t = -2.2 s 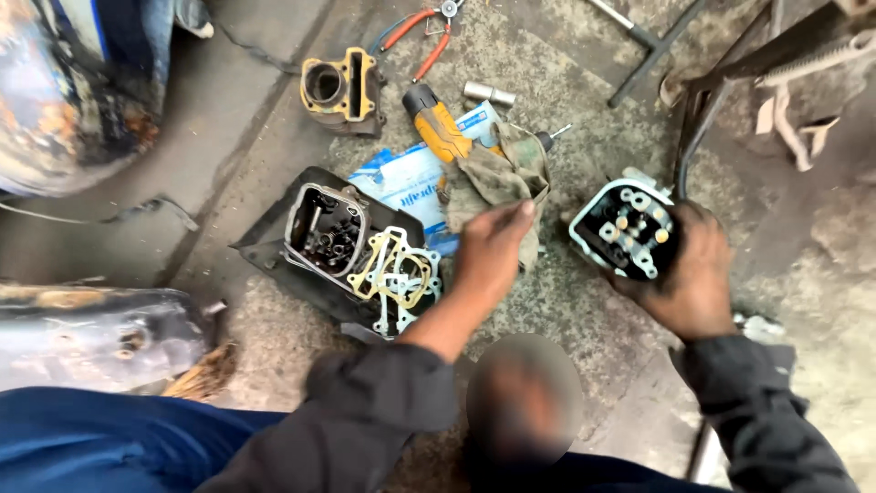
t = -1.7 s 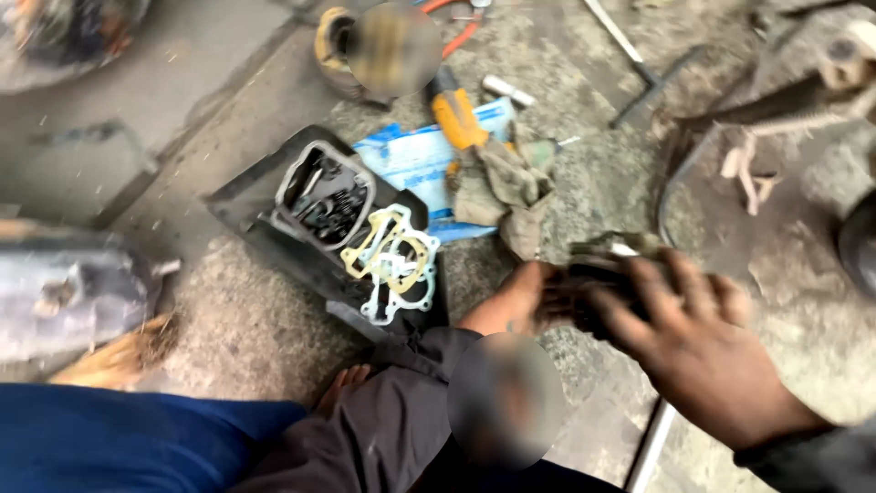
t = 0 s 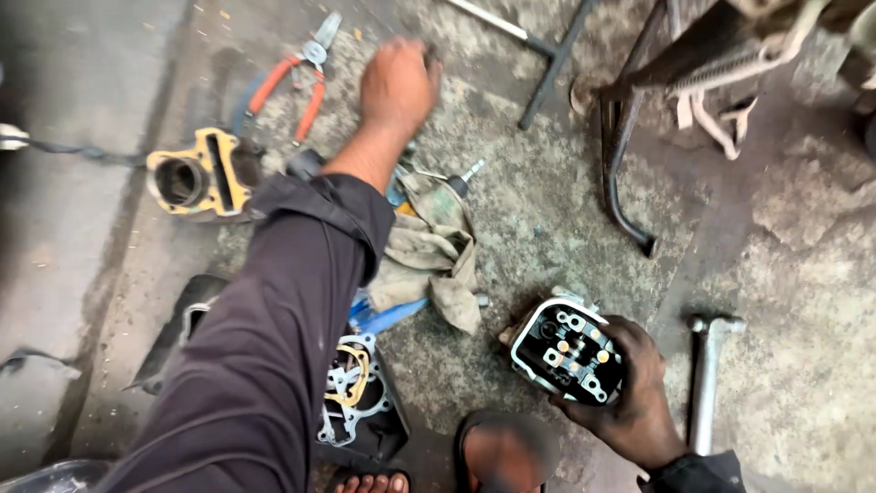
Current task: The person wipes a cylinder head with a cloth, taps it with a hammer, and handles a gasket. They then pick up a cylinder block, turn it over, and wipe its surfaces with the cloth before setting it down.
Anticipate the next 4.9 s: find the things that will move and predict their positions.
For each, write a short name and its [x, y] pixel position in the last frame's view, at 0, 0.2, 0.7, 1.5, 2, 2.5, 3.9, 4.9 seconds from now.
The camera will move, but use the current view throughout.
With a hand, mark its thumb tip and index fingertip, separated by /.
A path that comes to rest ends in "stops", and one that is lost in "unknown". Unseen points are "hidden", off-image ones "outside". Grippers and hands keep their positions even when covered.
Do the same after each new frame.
metal engine cylinder head: [564, 351] [566, 342] [570, 350] [593, 387] [620, 464] outside [587, 477] [610, 477]
right hand: [557, 400]/[608, 325] [558, 393]/[607, 320] [565, 409]/[614, 322] [618, 472]/[644, 329] outside/[662, 366] outside/[626, 371] [576, 347]/[549, 347] outside/[641, 377]

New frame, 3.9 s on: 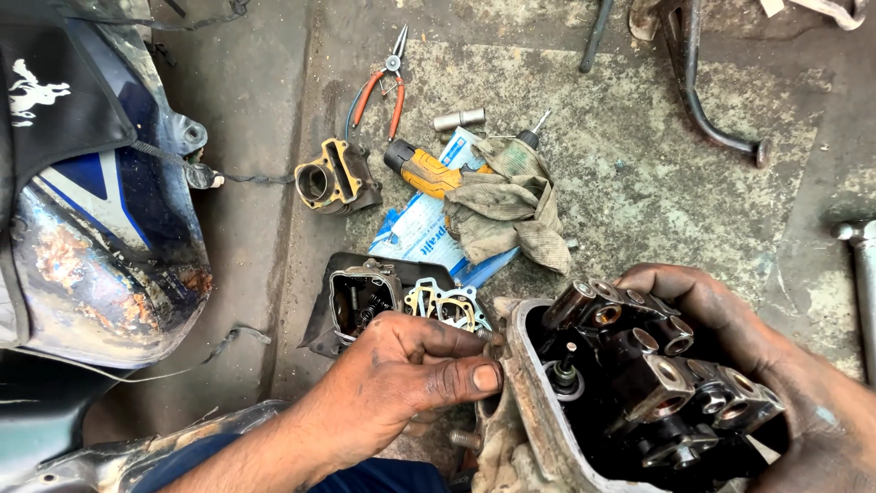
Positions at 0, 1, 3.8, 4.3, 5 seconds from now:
metal engine cylinder head: [623, 394] [613, 374] [539, 364] [526, 456] [502, 463]
left hand: [489, 376]/[500, 364] [497, 391]/[505, 380] unknown
right hand: [637, 291]/[616, 296] [658, 439]/[643, 285] [723, 337]/[683, 270] [687, 466]/[705, 383] outside/[702, 453]

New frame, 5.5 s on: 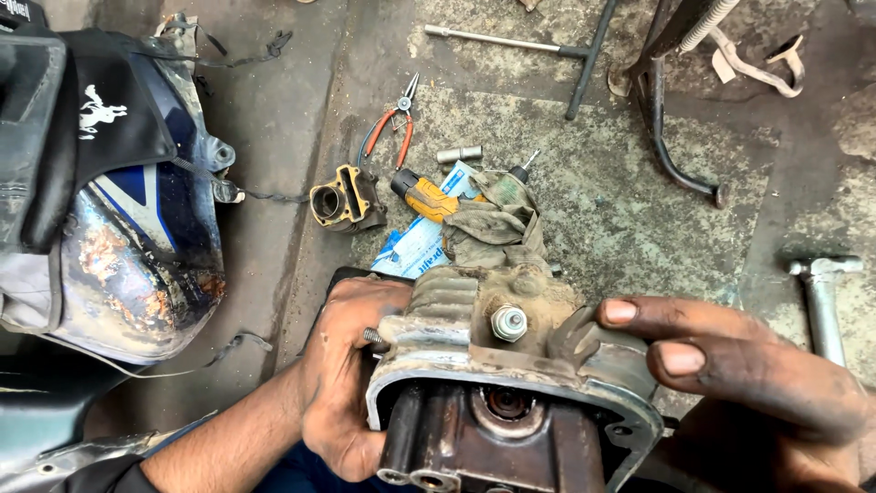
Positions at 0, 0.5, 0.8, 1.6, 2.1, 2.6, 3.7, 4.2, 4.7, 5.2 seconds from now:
metal engine cylinder head: [513, 383] [506, 375] [514, 380] [515, 377] [518, 380] [511, 374] [506, 353] [507, 362] [519, 372] [541, 372]
left hand: [414, 428]/[433, 348] [394, 437]/[444, 334] [388, 426]/[452, 328] [407, 404]/[428, 356] [414, 407]/[455, 346] [411, 397]/[469, 341] [406, 354]/[470, 338] [404, 366]/[478, 324] [414, 392]/[484, 339] [430, 405]/[502, 374]
right hand: [663, 332]/[637, 303] [639, 378]/[629, 298] [668, 419]/[687, 279] [588, 427]/[605, 417] [577, 420]/[622, 365] [585, 445]/[599, 380] [569, 396]/[732, 344] [570, 400]/[597, 325] [580, 420]/[600, 339] [573, 379]/[595, 351]

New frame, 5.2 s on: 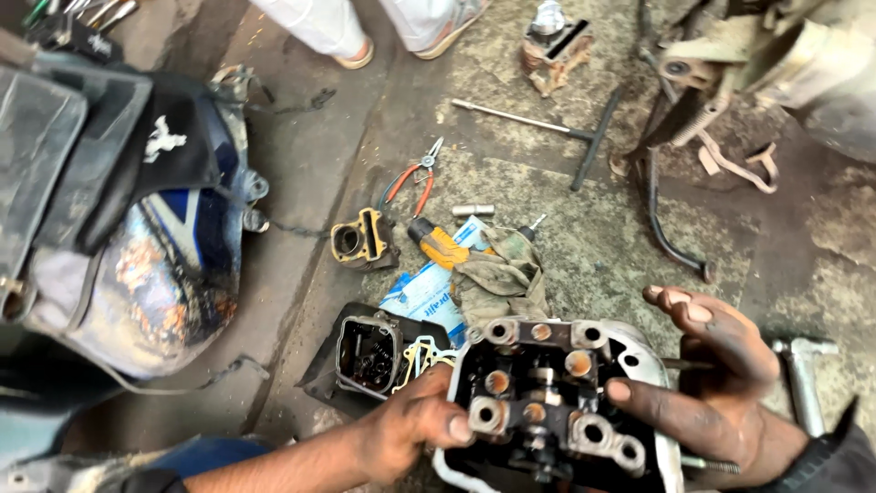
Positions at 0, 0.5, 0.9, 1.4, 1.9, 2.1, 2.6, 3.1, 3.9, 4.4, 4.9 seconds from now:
metal engine cylinder head: [558, 407] [538, 401] [528, 416] [510, 387] [511, 387] [511, 386] [512, 387] [517, 383] [530, 394] [530, 384] [530, 372]
left hand: [456, 429]/[517, 412] [454, 430]/[530, 401] [428, 369]/[514, 407] [430, 378]/[441, 469] [430, 378]/[448, 471] [436, 373]/[447, 472] [435, 381]/[502, 440] [448, 380]/[507, 440] unknown
right hand: [587, 414]/[610, 384] [577, 419]/[591, 353] [553, 444]/[590, 303] [567, 404]/[540, 326] [556, 411]/[543, 325] [564, 405]/[541, 324] [615, 421]/[555, 314] [609, 400]/[569, 317] [675, 402]/[613, 300] unknown

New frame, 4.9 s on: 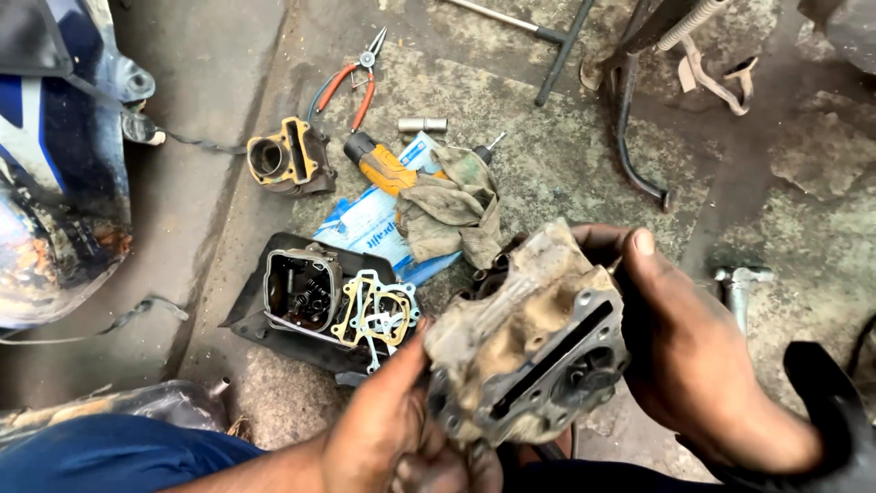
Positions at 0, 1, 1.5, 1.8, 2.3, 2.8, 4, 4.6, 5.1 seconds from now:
metal engine cylinder head: [527, 336] [581, 283] [561, 272] [562, 276] [570, 292] [573, 292] [587, 274] [588, 278] [632, 286]
left hand: [426, 330]/[531, 413] [500, 333]/[507, 288] [463, 312]/[491, 306] [476, 326]/[497, 317] [489, 369]/[508, 301] [508, 386]/[513, 286] [503, 325]/[495, 312] [497, 333]/[496, 317] [522, 368]/[531, 315]
right hand: [649, 240]/[569, 247] [695, 211]/[611, 222] [654, 303]/[608, 225] [637, 305]/[609, 219] [645, 326]/[623, 210] [644, 324]/[620, 223] [640, 323]/[637, 210] [676, 324]/[642, 214] [695, 370]/[685, 218]

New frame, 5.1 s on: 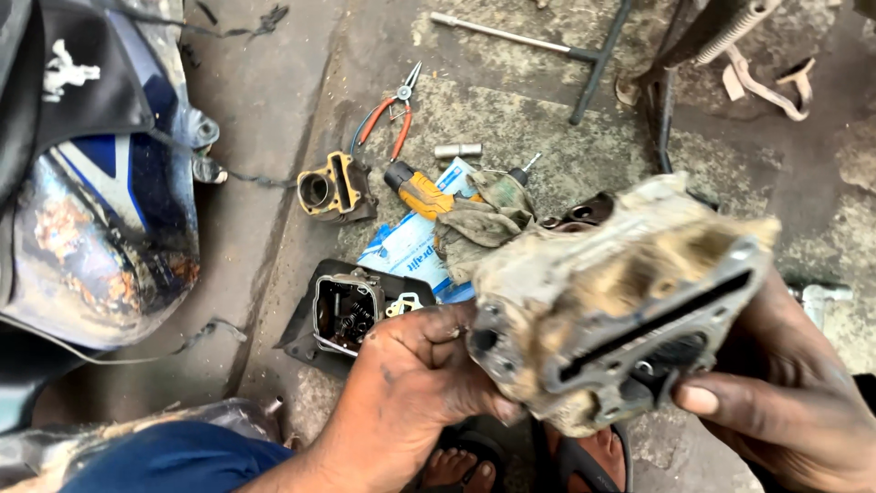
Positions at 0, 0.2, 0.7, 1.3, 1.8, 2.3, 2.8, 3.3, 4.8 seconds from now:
metal engine cylinder head: [619, 304] [630, 308] [624, 314] [582, 311] [571, 306] [567, 312] [567, 322] [564, 311] [553, 314]
left hand: [505, 382]/[521, 333] [509, 406]/[525, 332] [518, 419]/[531, 327] [503, 402]/[506, 328] [491, 380]/[481, 305] [489, 379]/[497, 322] [505, 411]/[512, 352] [495, 373]/[504, 354] [482, 345]/[487, 326]
right hand: [685, 390]/[682, 236] [686, 387]/[676, 254] [663, 382]/[668, 259] [643, 368]/[652, 225] [648, 368]/[637, 236] [650, 370]/[626, 240] [633, 363]/[629, 242] [648, 357]/[619, 250] [582, 341]/[597, 259]

